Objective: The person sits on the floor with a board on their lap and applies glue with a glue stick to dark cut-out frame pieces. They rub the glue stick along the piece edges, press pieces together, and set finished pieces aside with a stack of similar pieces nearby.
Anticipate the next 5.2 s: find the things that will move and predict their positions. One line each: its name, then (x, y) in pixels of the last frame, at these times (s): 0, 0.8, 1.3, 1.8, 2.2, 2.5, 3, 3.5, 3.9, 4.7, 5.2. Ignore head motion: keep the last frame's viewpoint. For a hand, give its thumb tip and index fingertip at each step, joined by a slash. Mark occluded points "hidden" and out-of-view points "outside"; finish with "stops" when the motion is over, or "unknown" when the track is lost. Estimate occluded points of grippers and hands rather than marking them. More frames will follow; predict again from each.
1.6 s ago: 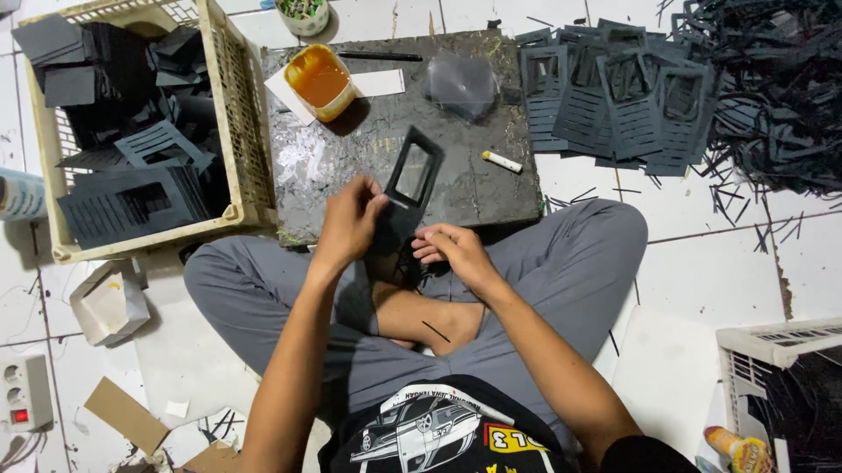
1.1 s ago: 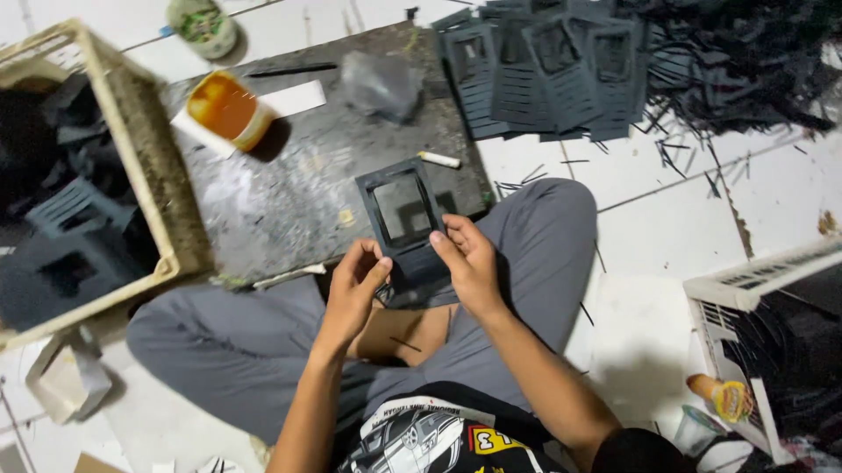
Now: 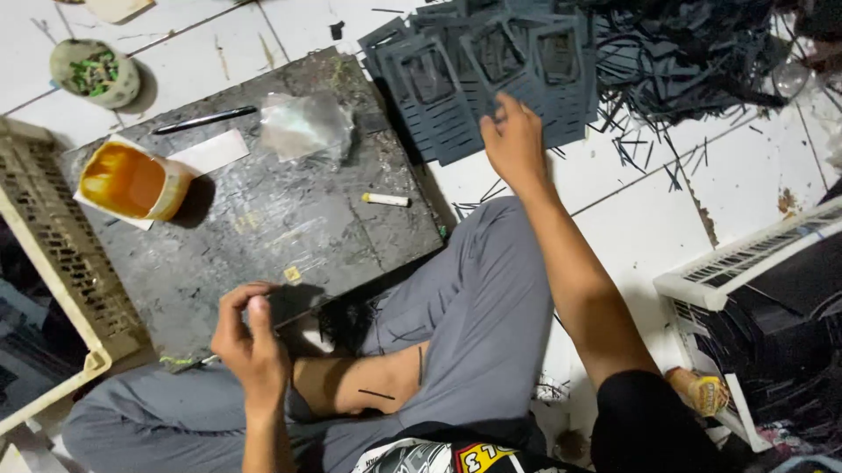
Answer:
dark slotted frame piece: (507, 79) (453, 93) stops
dark slotted frame piece: outside outside outside outside (221, 258) (263, 242) (253, 244) (244, 252) (245, 246) (251, 241) (258, 245)
white glue stick with yellow tip: (385, 200) (316, 214) (269, 264) (305, 238) (370, 193) (341, 201) (166, 175) (99, 173) (133, 169) (222, 168) (295, 180)
left hand: (260, 300)/(266, 292) (117, 364)/(133, 373) (53, 364)/(26, 374) (27, 380)/outside (284, 270)/(269, 239) (278, 262)/(234, 210) (263, 249)/(233, 209) (253, 249)/(219, 212) (255, 247)/(218, 210) (262, 247)/(232, 207) (266, 251)/(234, 212)
right hand: (488, 121)/(498, 97) (329, 220)/(325, 219) (278, 270)/(278, 263) (315, 247)/(314, 239) (381, 206)/(377, 198) (352, 214)/(354, 195) (193, 177)/(185, 164) (118, 166)/(106, 159) (148, 150)/(147, 145) (231, 141)/(235, 171) (313, 185)/(304, 175)

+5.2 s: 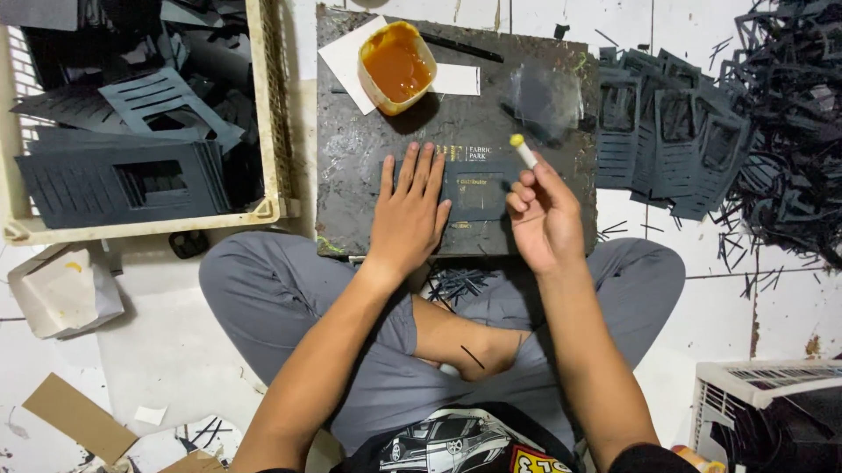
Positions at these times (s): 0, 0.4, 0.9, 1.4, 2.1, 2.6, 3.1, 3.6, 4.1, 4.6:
white glue stick with yellow tip: (526, 154) (496, 175) (475, 181) (473, 181) (519, 181) (526, 181) (523, 178) (524, 184) (528, 205) (525, 187)
left hand: (447, 200)/(442, 154) (450, 201)/(443, 157) (449, 201)/(447, 159) (449, 203)/(447, 159) (450, 201)/(449, 158) (451, 201)/(450, 160) (454, 205)/(454, 160) (464, 216)/(452, 161) stops
right hand: (542, 166)/(533, 153) (502, 190)/(508, 173) (477, 188)/(479, 175) (477, 194)/(476, 181) (519, 192)/(519, 183) (529, 193)/(527, 182) (530, 188)/(523, 180) (532, 192)/(528, 182) (538, 202)/(531, 198) (535, 194)/(527, 188)

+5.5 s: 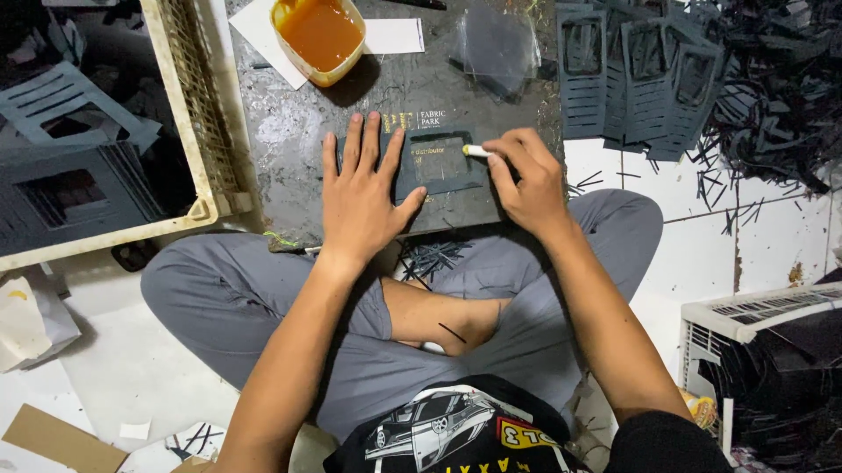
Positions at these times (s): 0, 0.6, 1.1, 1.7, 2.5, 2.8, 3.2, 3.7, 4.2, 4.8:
white glue stick with yellow tip: (482, 151) (506, 177) (377, 62) (333, 35) (461, 87) (485, 167) (441, 162) (426, 138) (426, 166) (432, 191)
left hand: (423, 186)/(401, 128) (422, 186)/(401, 128) (423, 187)/(395, 127) (406, 183)/(387, 133) (401, 175)/(390, 127) (404, 173)/(390, 125) (397, 170)/(387, 125) (397, 171)/(385, 126) (398, 173)/(384, 126) (403, 179)/(384, 126)
right hand: (494, 157)/(486, 151) (517, 176)/(510, 174) (397, 73)/(387, 57) (348, 15)/(351, 21) (473, 84)/(464, 77) (501, 165)/(489, 155) (456, 162)/(454, 154) (440, 140)/(435, 132) (440, 165)/(433, 164) (442, 197)/(436, 190)

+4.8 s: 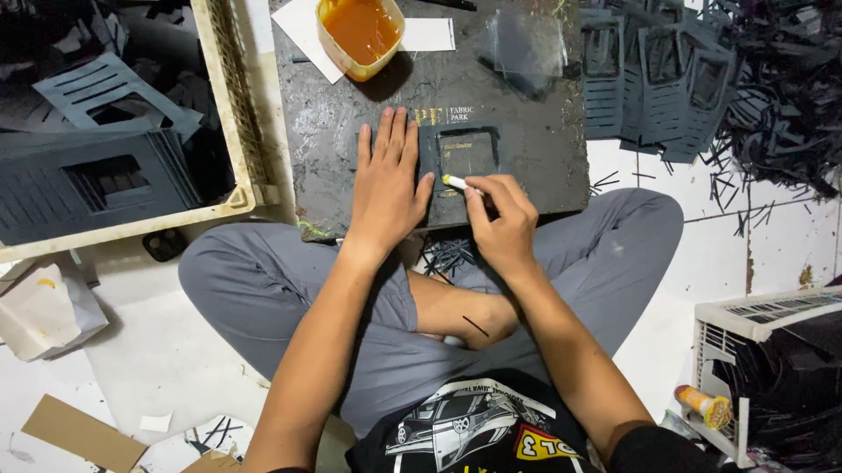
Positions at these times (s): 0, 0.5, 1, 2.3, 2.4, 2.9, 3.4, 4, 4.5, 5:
white glue stick with yellow tip: (460, 184) (488, 184) (493, 181) (538, 173) (561, 166) (592, 142) (580, 145) (576, 140) stops
left hand: (429, 173)/(414, 121) (430, 175)/(415, 123) (428, 171)/(415, 122) (430, 174)/(415, 122) (430, 173)/(416, 116) (432, 166)/(425, 119) (439, 166)/(433, 119) (435, 151)/(440, 113) (440, 149)/(445, 119) (440, 149)/(446, 124)
right hand: (470, 190)/(465, 183) (491, 193)/(491, 186) (495, 191)/(493, 186) (541, 185)/(542, 182) (563, 178)/(571, 177) (588, 153)/(594, 140) (580, 155)/(584, 137) (539, 83)/(538, 45) (542, 65)/(542, 47) (542, 68)/(544, 50)

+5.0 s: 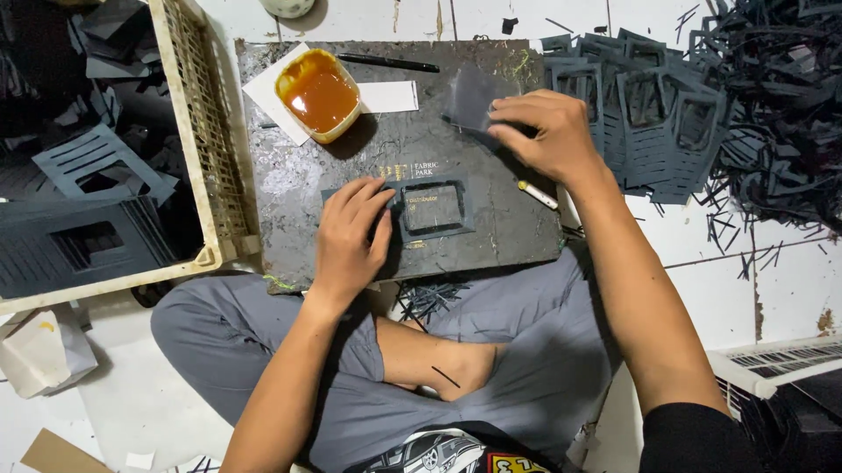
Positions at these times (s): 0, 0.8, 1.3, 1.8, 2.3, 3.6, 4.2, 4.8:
clear plastic window sheet: (482, 102) (469, 218) (384, 221) (378, 230) (373, 230) (401, 220) (390, 247) (379, 247)
thin clear plastic film: hidden hidden hidden hidden hidden (287, 201) (265, 228) (265, 228)
left hand: (388, 214)/(390, 191) (391, 217)/(373, 172) (392, 231)/(359, 182) (369, 217)/(365, 179) (364, 215)/(367, 183) (326, 207)/(279, 171) (367, 216)/(361, 206) (388, 260)/(395, 203)
right hand: (493, 129)/(492, 113) (494, 199)/(490, 209) (387, 249)/(391, 247) (379, 276)/(384, 249) (379, 280)/(381, 260) (445, 231)/(467, 209) (419, 253)/(438, 217) (382, 279)/(399, 244)

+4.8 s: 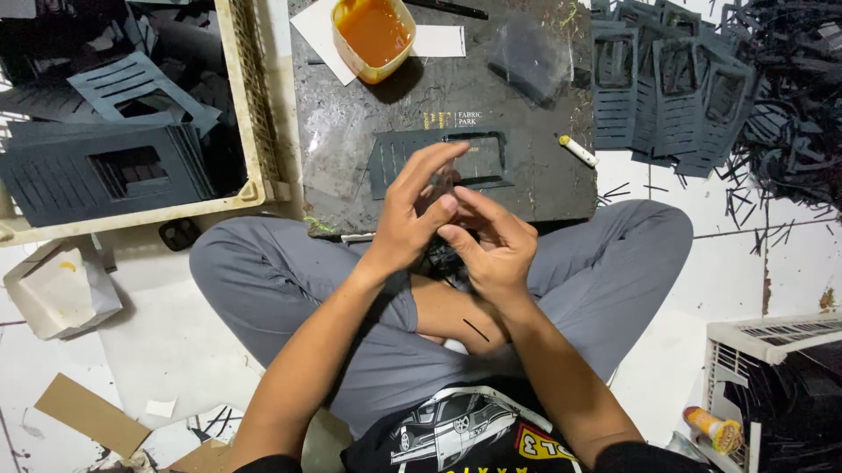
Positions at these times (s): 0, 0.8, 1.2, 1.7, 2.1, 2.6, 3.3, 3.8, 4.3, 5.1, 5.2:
clear plastic window sheet: (442, 191) (448, 187) (448, 182) (451, 182) (455, 183) (458, 182) (459, 178) (460, 200) (482, 196) (466, 211) (465, 207)
thin clear plastic film: hidden hidden hidden hidden hidden hidden hidden (423, 201) (339, 145) (343, 151) (343, 151)
left hand: (458, 200)/(464, 145) (423, 184)/(483, 167) (424, 178)/(479, 155) (434, 185)/(474, 152) (437, 185)/(485, 164) (444, 193)/(483, 160) (456, 211)/(468, 143) (400, 159)/(431, 165) (312, 103)/(318, 124) (437, 198)/(441, 201) (437, 192)/(438, 195)
right hand: (438, 227)/(460, 191) (437, 207)/(438, 200) (439, 200)/(435, 202) (449, 201)/(443, 204) (455, 201)/(445, 208) (455, 209)/(449, 213) (452, 199)/(447, 201) (496, 181)/(486, 193) (533, 187)/(527, 189) (529, 188)/(517, 187) (527, 188)/(514, 181)

